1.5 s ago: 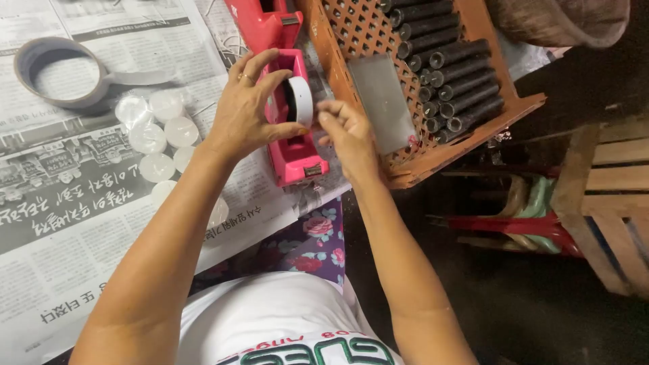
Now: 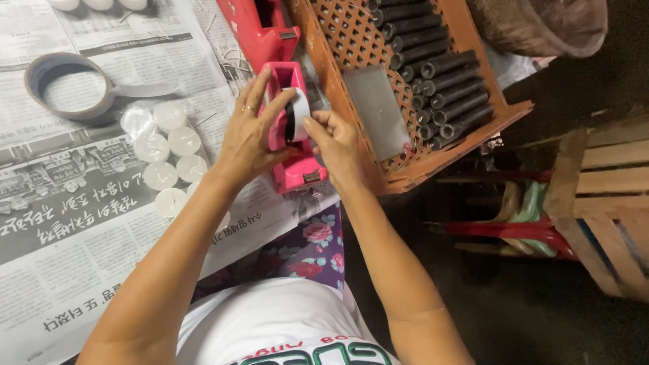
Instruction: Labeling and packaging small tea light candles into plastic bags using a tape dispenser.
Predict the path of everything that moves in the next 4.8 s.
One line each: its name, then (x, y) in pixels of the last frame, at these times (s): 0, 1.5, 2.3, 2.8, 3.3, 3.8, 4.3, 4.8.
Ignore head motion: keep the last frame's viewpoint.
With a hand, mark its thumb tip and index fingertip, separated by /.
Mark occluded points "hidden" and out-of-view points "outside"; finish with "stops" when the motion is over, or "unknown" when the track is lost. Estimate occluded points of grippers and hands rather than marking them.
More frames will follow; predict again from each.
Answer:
white tape roll on black hub: (297, 115) (239, 177) (232, 186) (237, 192) (253, 190) (253, 201) (251, 201) (246, 203)
left hand: (305, 152)/(294, 90) (230, 199)/(217, 139) (216, 215)/(210, 181) (223, 212)/(221, 184) (220, 217)/(231, 193) (236, 214)/(242, 201) (238, 212)/(235, 203) (240, 212)/(233, 206)
right hand: (305, 123)/(303, 122) (263, 197)/(257, 168) (256, 191)/(246, 162) (252, 194)/(241, 168) (282, 176)/(271, 164) (270, 197)/(262, 178) (265, 203)/(256, 182) (260, 204)/(252, 182)

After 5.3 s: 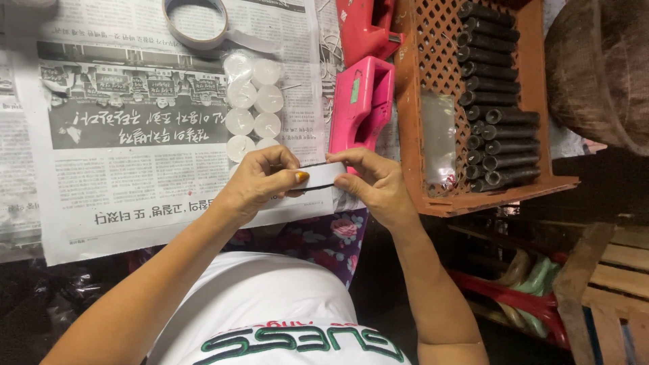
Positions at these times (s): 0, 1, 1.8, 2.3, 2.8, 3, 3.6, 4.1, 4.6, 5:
white tape roll on black hub: (318, 175) (353, 148) (391, 100) (384, 103) (383, 103) (379, 105) (378, 111) (383, 102) (376, 108) (378, 111)
left hand: (303, 176)/(295, 176) (334, 162)/(330, 161) (357, 144)/(362, 122) (339, 143)/(343, 124) (343, 141)/(346, 123) (347, 137)/(348, 120) (369, 141)/(384, 86) (371, 140)/(384, 86) (384, 135)/(389, 87) (371, 119)/(382, 100)
right hand: (332, 181)/(331, 160) (375, 143)/(376, 114) (384, 120)/(397, 120) (371, 124)/(383, 128) (371, 122)/(381, 128) (368, 123)/(381, 128) (387, 120)/(386, 112) (379, 113)/(384, 104) (399, 107)/(388, 94) (371, 134)/(377, 129)

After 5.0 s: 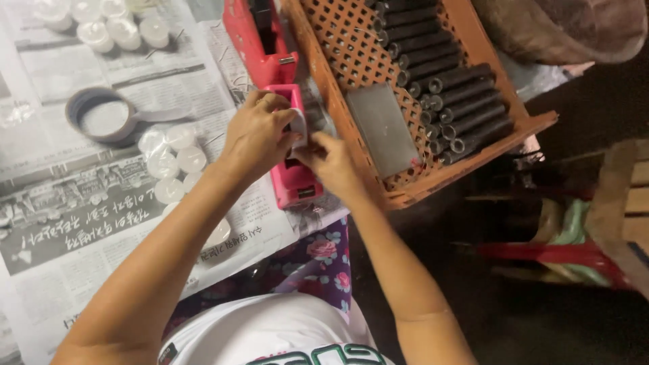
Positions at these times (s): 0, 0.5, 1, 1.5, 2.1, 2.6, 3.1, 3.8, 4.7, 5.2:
white tape roll on black hub: (297, 130) (294, 134) (292, 139) (295, 145) (292, 135) (287, 133) (293, 136) stops
left hand: (295, 139)/(296, 118) (292, 125)/(297, 124) (284, 123)/(278, 113) (282, 130)/(284, 122) (301, 172)/(293, 103) (305, 205)/(265, 129) (308, 197)/(270, 128) (310, 205)/(313, 205) (303, 206)/(311, 204) (238, 232)/(239, 215)
right hand: (290, 156)/(297, 148) (294, 150)/(299, 154) (292, 153)/(301, 154) (290, 136)/(300, 119) (300, 125)/(298, 131) (291, 166)/(298, 170) (316, 209)/(318, 210) (325, 199)/(324, 195) (327, 211)/(323, 213) (292, 241)/(293, 245)

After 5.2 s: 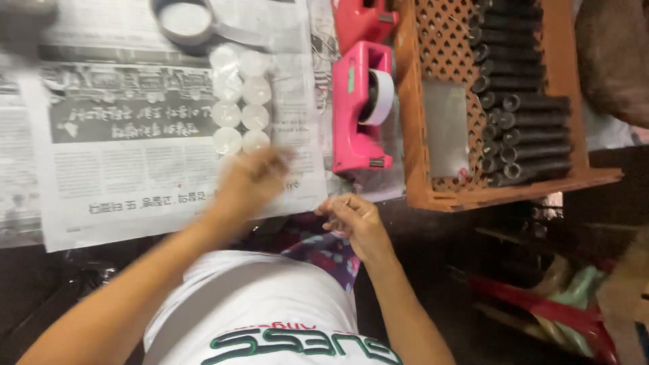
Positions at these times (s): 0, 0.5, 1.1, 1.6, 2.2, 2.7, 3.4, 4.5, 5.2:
bagged pack of ten tea lights: (241, 112) (250, 121) (245, 93) (243, 114) (209, 103) (216, 94) (248, 119) (259, 131) (265, 118)
left hand: (286, 177)/(291, 162) (229, 65)/(207, 66) (267, 124)/(252, 58) (259, 147)/(250, 98) (238, 128)/(211, 80) (256, 119)/(223, 67) (223, 163)/(218, 80) (285, 151)/(267, 111) (282, 139)/(263, 103)
right hand: (332, 205)/(331, 210) (284, 79)/(283, 83) (338, 77)/(327, 95) (278, 101)/(308, 115) (250, 87)/(256, 90) (257, 103)/(252, 57) (234, 149)/(276, 90) (392, 184)/(396, 191) (299, 133)/(319, 152)

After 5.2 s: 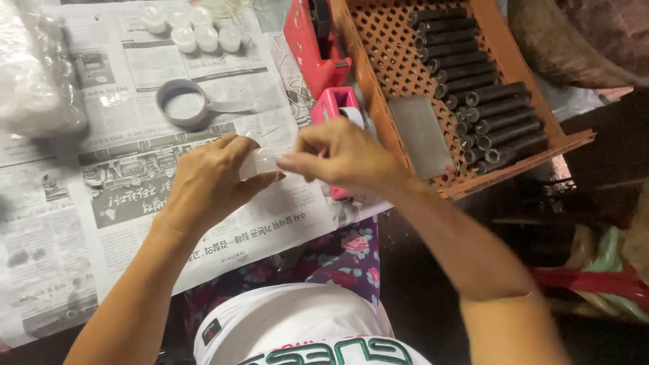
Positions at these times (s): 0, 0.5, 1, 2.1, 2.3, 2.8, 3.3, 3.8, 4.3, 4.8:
bagged pack of ten tea lights: (259, 164) (232, 165) (213, 161) (179, 186) stops
nearly empty tape roll with loose tail: (182, 102) (182, 102) (182, 102) (183, 97) (209, 66) (258, 41) stops
plastic bag of green label sheets: outside outside outside outside outside outside outside (134, 179) (164, 175) (167, 171)
left hand: (274, 176)/(253, 152) (246, 168)/(225, 146) (214, 156)/(192, 142) (232, 238)/(207, 221) unknown
right hand: (282, 166)/(302, 177) (244, 151)/(255, 145) (279, 180)/(284, 147) (215, 126)/(179, 110) (216, 94)/(215, 97) outside outside (241, 187)/(232, 184) (281, 195)/(272, 180) (264, 147)/(260, 144)

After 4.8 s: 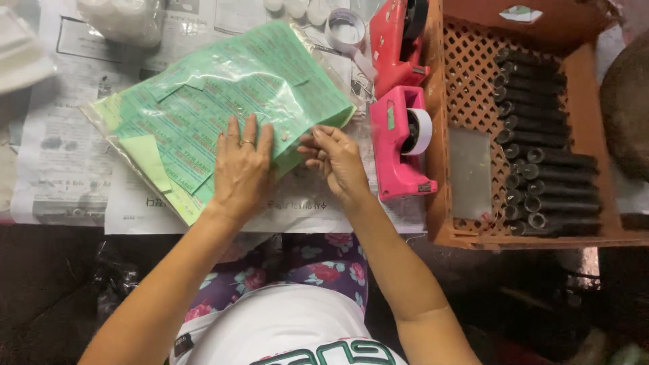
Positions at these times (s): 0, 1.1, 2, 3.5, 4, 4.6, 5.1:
plastic bag of green label sheets: (223, 117) (207, 105) (217, 108) outside outside outside outside
clear bag with small stack of green labels: hidden (238, 116) (251, 137) (372, 69) (408, 86) (226, 36) outside
left hand: (270, 163)/(267, 125) (170, 67)/(205, 65) (182, 96)/(205, 90) outside outside (200, 76)/(166, 41) outside
right hand: (318, 130)/(314, 125) (266, 83)/(295, 91) (263, 166)/(268, 165) (405, 102)/(402, 85) (443, 125)/(442, 102) (260, 46)/(252, 36) (151, 33)/(170, 26)

